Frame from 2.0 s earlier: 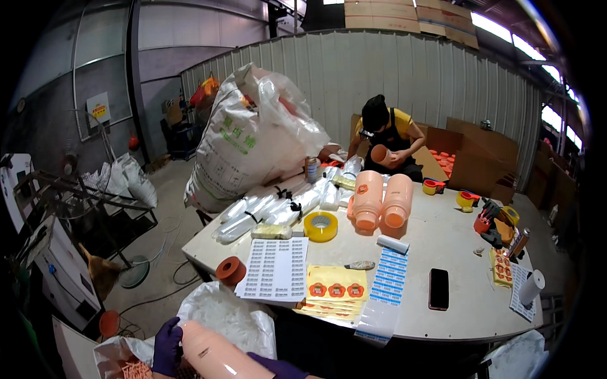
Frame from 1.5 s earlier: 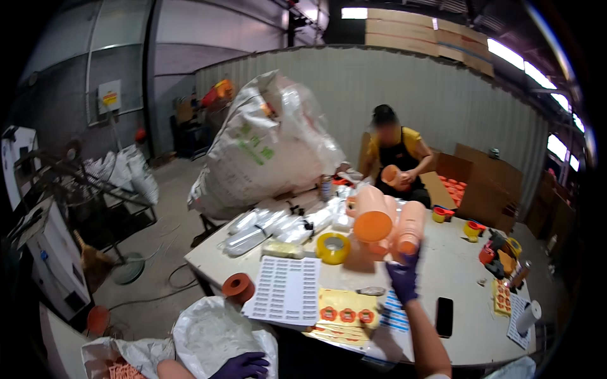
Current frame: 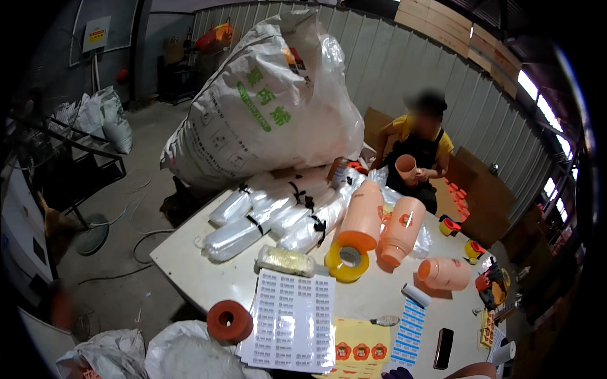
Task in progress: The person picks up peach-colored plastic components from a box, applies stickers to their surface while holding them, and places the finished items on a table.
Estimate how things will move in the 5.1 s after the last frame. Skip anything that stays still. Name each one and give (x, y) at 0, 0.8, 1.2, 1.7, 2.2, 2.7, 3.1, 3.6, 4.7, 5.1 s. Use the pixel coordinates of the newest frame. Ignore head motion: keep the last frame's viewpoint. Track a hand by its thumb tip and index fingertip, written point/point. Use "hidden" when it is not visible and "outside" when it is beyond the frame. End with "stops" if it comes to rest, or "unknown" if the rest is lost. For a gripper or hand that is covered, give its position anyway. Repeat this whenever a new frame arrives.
strip of blue labels: (409, 334) (409, 334) (409, 334) (409, 334) (409, 334) (413, 333) (425, 321) hidden (410, 336) (410, 336)

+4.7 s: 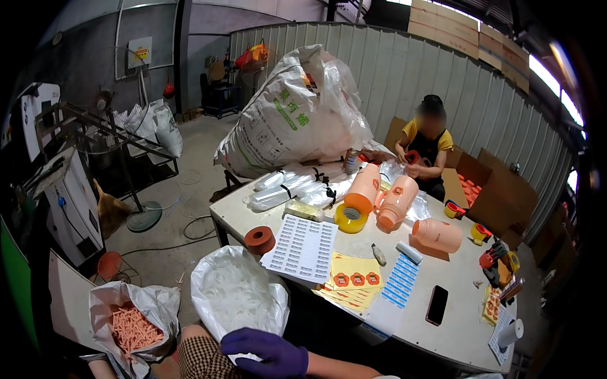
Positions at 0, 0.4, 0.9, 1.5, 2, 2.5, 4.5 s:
peach plastic jug shell: hidden hidden hidden outside (157, 363) (89, 325) (169, 363)
left hand: (224, 363)/(208, 331) outside/(181, 358) outside/(167, 368) outside/(170, 361) (173, 370)/(144, 346) (97, 335)/(61, 323) (205, 377)/(196, 357)
right hand: (241, 363)/(224, 348) (234, 370)/(219, 359) (222, 377)/(207, 368) outside outside/(161, 369) (233, 301)/(233, 291) outside

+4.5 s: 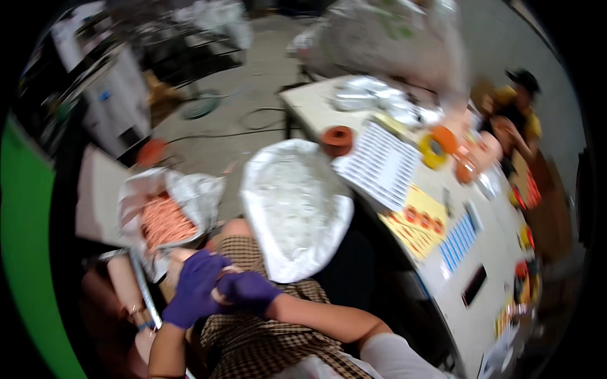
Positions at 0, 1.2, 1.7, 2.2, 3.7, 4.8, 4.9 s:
peach plastic jug shell: (197, 277) (290, 259) (295, 260) (291, 261) (286, 272) (276, 281) (281, 281)
yellow sheet of flower stickers: (422, 216) (422, 216) (422, 216) (422, 216) (417, 210) (429, 203) (431, 204)
small blue label: hidden (421, 269) (306, 228) (297, 231) hidden hidden hidden
left hand: (234, 294)/(232, 267) (287, 311)/(314, 318) (294, 308)/(318, 314) (287, 311)/(311, 315) (268, 221)/(275, 225) (261, 225)/(271, 224) (261, 224)/(273, 225)
right hand: (222, 298)/(224, 298) (420, 276)/(426, 274) (308, 222)/(313, 221) (291, 234)/(297, 213) (406, 208)/(411, 206) (442, 213)/(442, 201) (443, 212)/(444, 200)

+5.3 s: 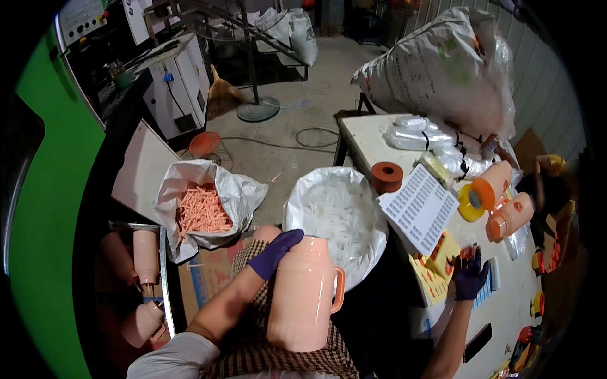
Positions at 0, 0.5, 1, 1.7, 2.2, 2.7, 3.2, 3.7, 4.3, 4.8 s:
peach plastic jug shell: (303, 294) (294, 292) (299, 292) (374, 275) (358, 284) (334, 269) (310, 286) (308, 288) (336, 286) (463, 261)
small utility knife: (474, 255) (474, 255) (474, 255) (471, 253) (445, 212) (400, 250) (337, 292) (328, 293) (462, 271) hidden
orange flower sticker: (467, 253) (319, 306) (317, 301) (321, 297) hidden hidden hidden hidden hidden hidden
left hand: (297, 231)/(306, 241) (296, 233)/(307, 240) (301, 236)/(308, 243) (300, 248)/(308, 238) (342, 255)/(330, 258) (336, 257)/(340, 242) (331, 251)/(334, 247) (328, 266)/(331, 242) (301, 237)/(301, 236) (307, 263)/(311, 250)
right hand: (479, 258)/(477, 248) (329, 295)/(326, 278) (325, 296)/(330, 275) (469, 255)/(480, 246) (440, 213)/(442, 209) (464, 191)/(458, 188) (339, 302)/(340, 287) (329, 302)/(330, 288) (413, 296)/(439, 267) (433, 299)/(445, 282)

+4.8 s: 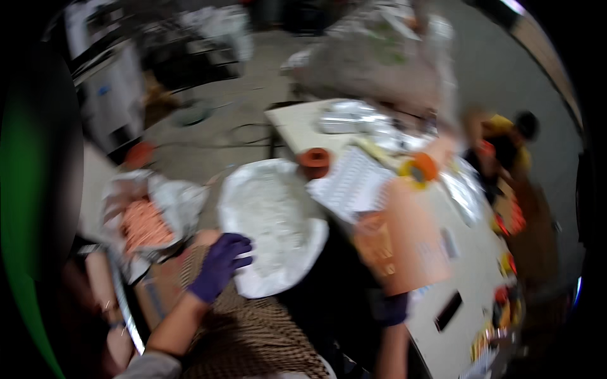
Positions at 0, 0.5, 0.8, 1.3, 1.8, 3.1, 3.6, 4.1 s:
peach plastic jug shell: (410, 237) (412, 221) (414, 208) (416, 176) stops
peach plastic jug shell: (101, 280) (101, 280) (104, 281) (93, 286) (167, 276) (160, 282) (159, 278) (151, 276)
left hand: (247, 261)/(249, 247) (127, 307)/(131, 312) (103, 300)/(110, 296) (101, 292)/(87, 286) (208, 300)/(196, 280) (180, 298)/(147, 265) (184, 286)/(160, 260) (200, 295)/(179, 261)
right hand: (387, 277)/(397, 259) (337, 243)/(333, 231) (307, 266)/(306, 254) (256, 288)/(249, 278) (199, 308)/(198, 296) (285, 225)/(289, 210) (246, 258)/(249, 254) (191, 289)/(186, 285)

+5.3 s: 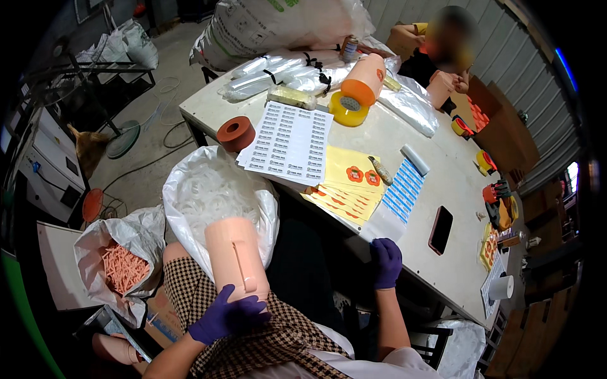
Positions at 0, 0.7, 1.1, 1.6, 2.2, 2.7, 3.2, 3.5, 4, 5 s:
peach plastic jug shell: (237, 261) (236, 263) (237, 266) (235, 266) (243, 282) (240, 284) stops
yellow sheet of flower stickers: (353, 171) (353, 171) (353, 171) (353, 171) (353, 171) (348, 158) (350, 160) (349, 167) (335, 173) (335, 173)
orange flower sticker: (373, 177) (373, 177) (373, 177) (373, 177) (373, 177) (358, 169) (360, 173) (361, 176) (363, 169) (248, 288)
small blue label: hidden (351, 268) (240, 231) (237, 232) hidden hidden hidden hidden hidden hidden
left hand: (231, 290)/(253, 292) (254, 315)/(267, 306) (252, 317)/(273, 314) (248, 321)/(268, 318) (221, 231)/(230, 229) (210, 245)/(219, 235) (211, 249)/(215, 236) (211, 243)/(219, 235) stops
right hand: (370, 249)/(375, 240) (357, 269)/(357, 267) (240, 224)/(240, 220) (232, 231)/(231, 213) (327, 227)/(326, 220) (358, 166)/(363, 165) (361, 172)/(365, 164) (364, 174)/(365, 172) (371, 167)/(365, 172) (255, 278)/(262, 233)

